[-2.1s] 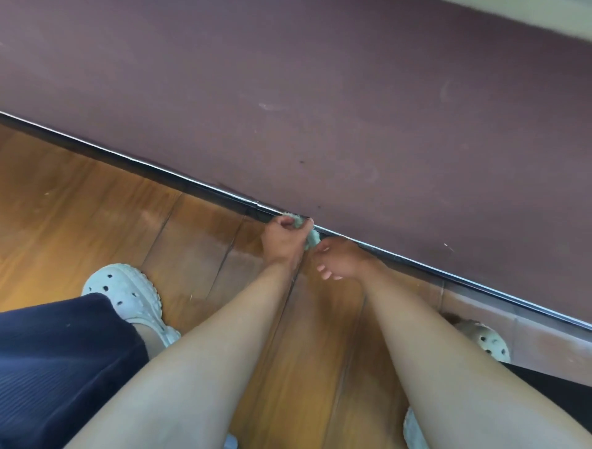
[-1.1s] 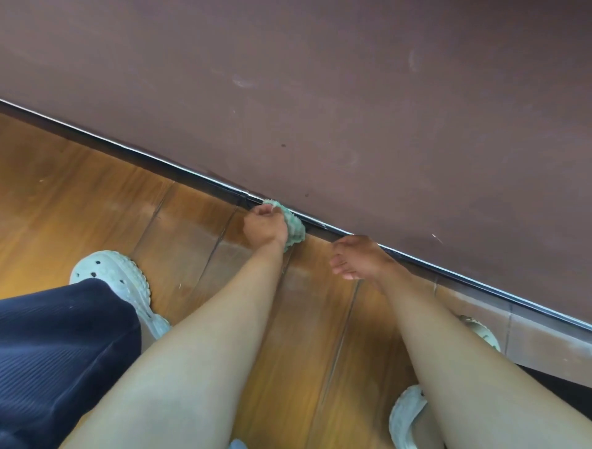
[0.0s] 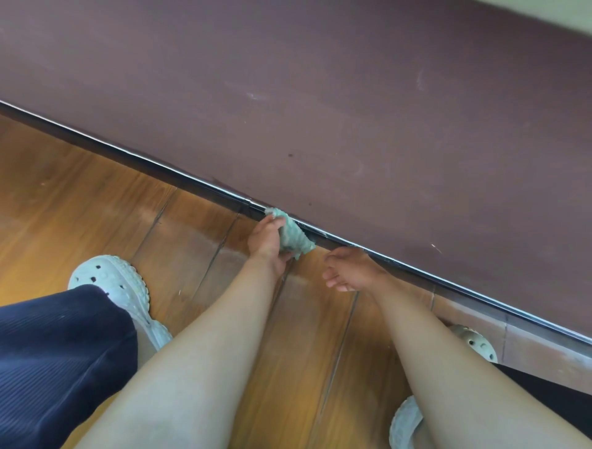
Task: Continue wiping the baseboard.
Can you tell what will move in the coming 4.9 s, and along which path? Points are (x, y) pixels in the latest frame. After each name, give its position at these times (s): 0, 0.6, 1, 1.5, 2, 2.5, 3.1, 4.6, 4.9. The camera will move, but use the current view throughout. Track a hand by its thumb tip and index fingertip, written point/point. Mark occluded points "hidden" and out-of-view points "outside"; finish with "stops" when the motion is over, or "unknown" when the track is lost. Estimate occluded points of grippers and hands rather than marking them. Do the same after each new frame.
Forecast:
green cleaning cloth: (292, 233) (300, 233) (284, 228) (319, 241) (339, 250) (373, 264) (362, 275) (389, 269) (378, 263)
left hand: (290, 221)/(280, 214) (301, 225)/(292, 223) (275, 214)/(266, 217) (316, 241)/(311, 231) (336, 242)/(328, 237) (364, 259)/(360, 249) (347, 268)/(346, 257) (391, 263)/(383, 256) (373, 253)/(366, 256)
right hand: (325, 258)/(322, 261) (317, 263)/(315, 264) (326, 268)/(324, 268) (333, 280)/(329, 280) (354, 287)/(350, 290) (387, 296)/(381, 300) (403, 316)/(399, 321) (416, 293)/(404, 294) (424, 300)/(413, 302)

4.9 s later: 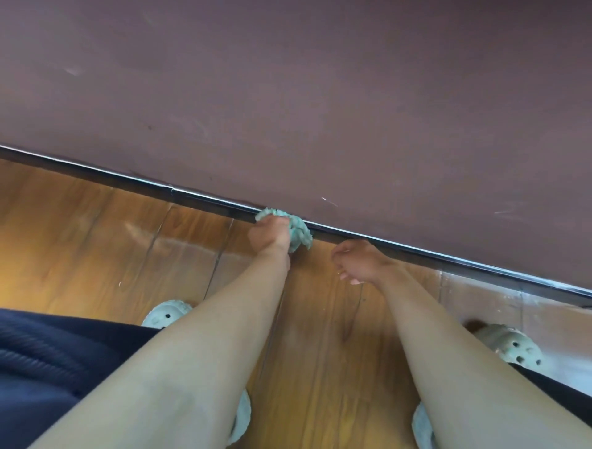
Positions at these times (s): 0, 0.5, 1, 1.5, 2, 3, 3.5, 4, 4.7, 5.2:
green cleaning cloth: (294, 229) (287, 229) (293, 232) (313, 238) (276, 231) (303, 245) (332, 252) (320, 242) (355, 243) (370, 248)
left hand: (289, 219)/(281, 223) (281, 218)/(272, 216) (285, 221)/(278, 217) (305, 229)/(301, 220) (254, 220)/(246, 219) (289, 230)/(295, 232) (315, 240)/(324, 238) (302, 227)/(303, 226) (346, 232)/(346, 231) (353, 239)/(351, 233)
right hand: (338, 256)/(331, 261) (353, 258)/(347, 259) (351, 260)/(344, 263) (355, 264)/(345, 263) (349, 264)/(342, 266) (316, 254)/(314, 256) (376, 255)/(370, 256) (390, 260)/(382, 261) (409, 278)/(398, 284) (407, 284)/(397, 288)

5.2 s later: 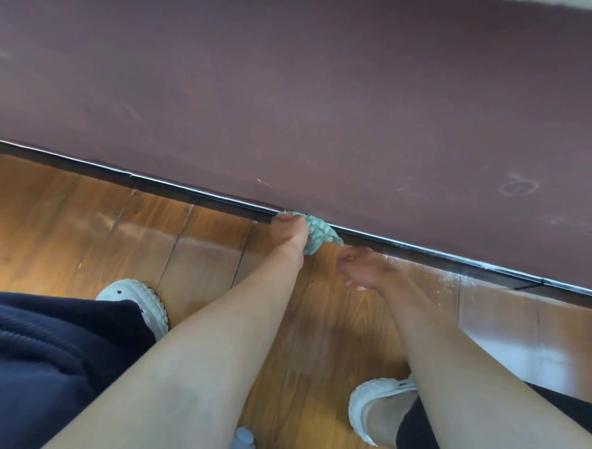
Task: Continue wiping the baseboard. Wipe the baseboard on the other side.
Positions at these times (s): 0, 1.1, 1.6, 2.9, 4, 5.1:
green cleaning cloth: (316, 231) (319, 245) (353, 246) (402, 254) (339, 240) (380, 253)
left hand: (299, 223)/(299, 218) (295, 224)/(298, 223) (346, 225)/(345, 226) (342, 234)/(340, 240) (319, 224)/(326, 231) (346, 234)/(353, 240)
right hand: (343, 264)/(335, 268) (350, 266)/(342, 267) (368, 242)/(346, 255) (415, 246)/(419, 244) (359, 245)/(344, 230) (373, 257)/(372, 250)

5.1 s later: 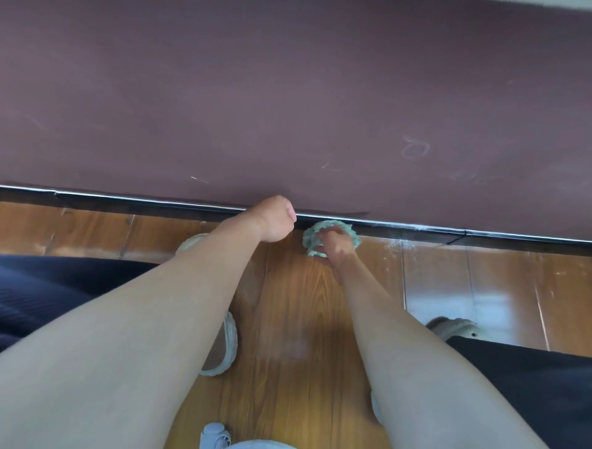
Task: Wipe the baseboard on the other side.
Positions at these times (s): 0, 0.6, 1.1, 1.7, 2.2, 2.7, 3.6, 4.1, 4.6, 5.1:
green cleaning cloth: (327, 232) (336, 237) (349, 239) (344, 237) (340, 235) (333, 235) (367, 238) (382, 240) (387, 240) (375, 242)
left hand: (288, 218)/(296, 223) (308, 216)/(318, 222) (315, 215)/(325, 224) (323, 216)/(329, 226) (313, 213)/(321, 222) (311, 216)/(314, 224) (346, 226)/(350, 238) (349, 226)/(355, 235) (333, 229)/(333, 241) (336, 230)/(333, 242)
right hand: (321, 237)/(320, 230) (321, 241)/(321, 235) (342, 245)/(342, 234) (348, 236)/(344, 233) (345, 236)/(342, 232) (342, 233)/(337, 233) (349, 246)/(344, 236) (369, 246)/(364, 238) (379, 247)/(369, 239) (382, 243)/(378, 235)

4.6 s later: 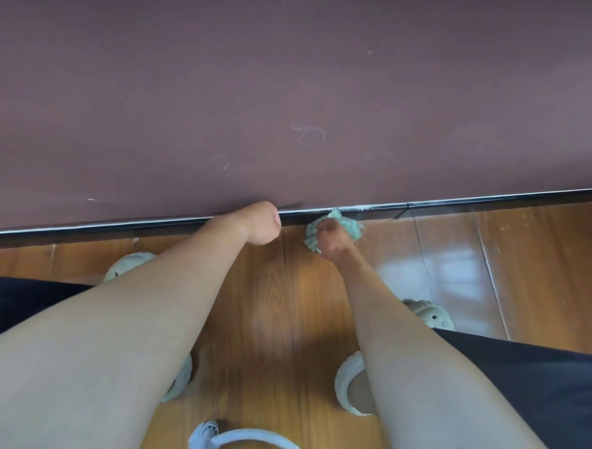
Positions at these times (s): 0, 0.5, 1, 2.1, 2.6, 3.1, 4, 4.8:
green cleaning cloth: (331, 227) (319, 230) (333, 222) (321, 221) (309, 225) (345, 245) (399, 240) (376, 237)
left hand: (269, 226)/(271, 239) (273, 227)/(272, 239) (283, 225)/(283, 237) (267, 223)/(271, 233) (270, 221)/(268, 234) (304, 222)/(298, 234) (330, 212)/(326, 222) (348, 229)/(348, 239)
right hand: (323, 235)/(314, 228) (326, 231)/(321, 223) (343, 218)/(341, 212) (333, 225)/(323, 213) (323, 223)/(314, 213) (348, 240)/(360, 236) (407, 224)/(403, 234) (393, 229)/(388, 228)

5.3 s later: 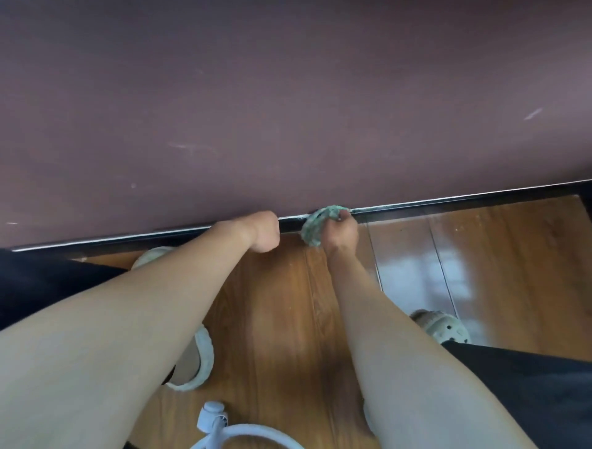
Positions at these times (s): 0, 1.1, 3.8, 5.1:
green cleaning cloth: (320, 223) (328, 225) (303, 234) (348, 239)
left hand: (266, 235)/(265, 243) (257, 240)/(260, 244) (245, 235)/(248, 244) unknown
right hand: (333, 222)/(328, 215) (328, 220)/(335, 219) (292, 242)/(283, 235) (325, 246)/(314, 234)

